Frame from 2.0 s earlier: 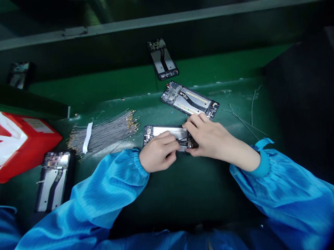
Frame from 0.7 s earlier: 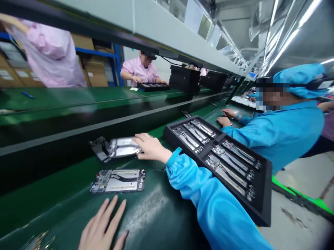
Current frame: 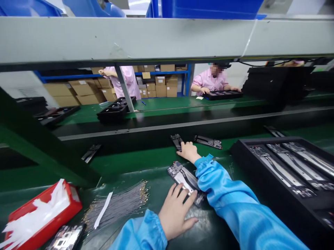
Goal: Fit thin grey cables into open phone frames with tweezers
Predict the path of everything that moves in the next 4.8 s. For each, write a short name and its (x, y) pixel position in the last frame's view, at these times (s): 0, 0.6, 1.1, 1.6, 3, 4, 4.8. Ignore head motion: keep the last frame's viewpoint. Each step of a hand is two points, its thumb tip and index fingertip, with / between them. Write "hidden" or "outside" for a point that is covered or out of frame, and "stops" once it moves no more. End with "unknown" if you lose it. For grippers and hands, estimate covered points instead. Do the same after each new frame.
open black phone frame: (186, 181) (186, 198) (186, 202) (191, 210) (197, 219) (202, 203) (201, 202)
open black phone frame: (178, 142) (211, 178) outside outside (264, 167) stops
left hand: (198, 220)/(197, 192) (193, 223)/(202, 208) (195, 229)/(201, 210) outside/(209, 232) (161, 197)/(159, 196) (171, 207)/(171, 210) (176, 208)/(172, 214)
right hand: (177, 153)/(183, 146) (225, 205)/(223, 182) outside outside (169, 239)/(171, 210) (183, 197)/(179, 197) (184, 200)/(182, 202)

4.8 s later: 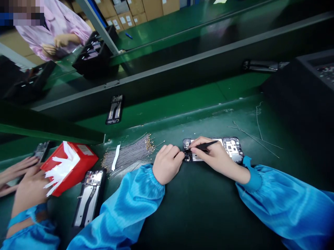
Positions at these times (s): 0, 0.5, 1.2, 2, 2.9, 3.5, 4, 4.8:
open black phone frame: (213, 149) (213, 149) (200, 149) (190, 147) stops
black tweezers: (205, 145) (200, 156) (246, 148) (242, 164) (244, 167) hidden hidden hidden
thin grey cable: (185, 154) (186, 155) (206, 172) (213, 161) (214, 162) hidden hidden hidden
left hand: (184, 154)/(180, 158) (185, 155)/(181, 159) (191, 165)/(189, 167) (203, 163)/(202, 164) (206, 163)/(206, 164) (206, 159)/(203, 159) (206, 159)/(206, 159) (198, 162)/(206, 161)
right hand: (193, 148)/(190, 150) (191, 155)/(188, 157) (234, 150)/(233, 152) (227, 166)/(222, 162) (225, 167)/(222, 167) (219, 149)/(205, 139) (214, 156)/(201, 140) (214, 156)/(200, 141)

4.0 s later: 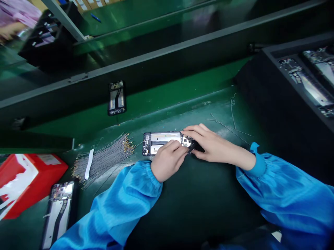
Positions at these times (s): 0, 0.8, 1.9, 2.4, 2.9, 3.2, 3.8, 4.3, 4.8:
open black phone frame: (169, 143) (169, 144) (167, 145) (165, 145) (163, 146) (163, 146) (163, 146) (156, 147) (183, 80)
left hand: (186, 153)/(187, 153) (179, 158)/(186, 155) (176, 156)/(184, 155) (176, 157)/(181, 160) (174, 152)/(178, 154) (174, 152)/(176, 154) (174, 155)/(177, 159) (168, 150)/(172, 149) (160, 145)/(162, 143)
right hand: (194, 149)/(180, 135) (194, 149)/(180, 136) (189, 149)/(178, 132) (184, 149)/(177, 129) (183, 149)/(173, 131) (182, 148)/(173, 132) (183, 149)/(176, 134) (182, 148)/(170, 129) (165, 101)/(167, 95)

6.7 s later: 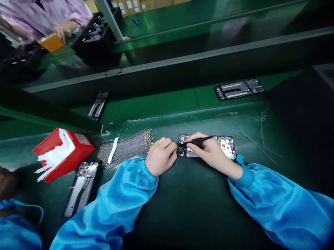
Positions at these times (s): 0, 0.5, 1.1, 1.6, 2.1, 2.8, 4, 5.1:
open black phone frame: (207, 147) (207, 147) (207, 147) (190, 146) stops
black tweezers: (199, 140) (198, 141) (201, 146) (240, 152) (244, 160) (241, 161) (242, 162) hidden
thin grey cable: (179, 148) (179, 148) (190, 160) (200, 171) (210, 159) (210, 160) (210, 160) hidden
left hand: (175, 149)/(176, 151) (176, 149)/(176, 152) (173, 146)/(173, 148) (189, 164)/(187, 165) (200, 159)/(198, 161) (201, 159)/(198, 161) (202, 159)/(199, 161) (200, 156)/(205, 155)
right hand: (189, 144)/(186, 144) (188, 145)/(185, 145) (198, 145)/(195, 146) (228, 153)/(225, 152) (225, 161)/(222, 158) (224, 162)/(221, 159) (224, 163)/(221, 160) (215, 157)/(203, 140)

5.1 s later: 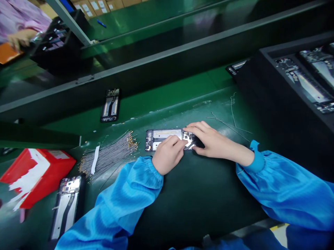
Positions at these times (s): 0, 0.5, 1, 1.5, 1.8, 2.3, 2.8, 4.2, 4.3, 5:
open black phone frame: (171, 140) (171, 139) (170, 140) (169, 139) (169, 138) (168, 139) (166, 140) (162, 141) (162, 141) (158, 141)
left hand: (183, 147)/(187, 145) (184, 154)/(192, 152) (174, 152)/(184, 151) (174, 152)/(184, 151) (176, 152)/(185, 151) (173, 151)/(181, 152) (174, 152)/(181, 154) (173, 149)/(176, 153) (173, 150)/(177, 154) (167, 147)/(172, 147)
right hand: (196, 146)/(183, 131) (194, 145)/(181, 128) (194, 145)/(180, 127) (191, 146)/(180, 128) (190, 146)/(180, 128) (188, 146)/(179, 126) (186, 146)/(178, 126) (184, 145)/(171, 128) (184, 145)/(171, 129) (179, 151)/(169, 132)

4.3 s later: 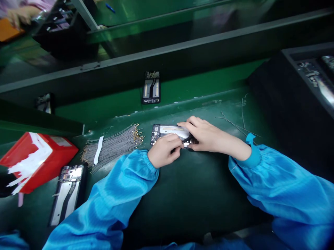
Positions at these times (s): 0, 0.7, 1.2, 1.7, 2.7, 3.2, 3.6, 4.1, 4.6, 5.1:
open black phone frame: (175, 136) (173, 136) (209, 66) (220, 63) stops
open black phone frame: (151, 87) (151, 87) (151, 87) (165, 81) (199, 134) stops
black tweezers: hidden hidden (189, 101) (186, 113) (182, 139) (188, 127) (189, 127) (189, 127) (189, 127) (188, 134)
left hand: (179, 147)/(183, 151) (173, 143)/(179, 143) (172, 139)/(179, 139) (172, 139)/(174, 136) (172, 139)/(172, 140) stops
right hand: (190, 143)/(178, 125) (184, 148)/(176, 128) (190, 98)/(186, 92) (157, 97)/(164, 84) (180, 139)/(178, 138) (181, 131)/(179, 128) (183, 131)/(181, 129) (183, 131)/(181, 129) (183, 131)/(181, 129) (182, 137)/(178, 135)

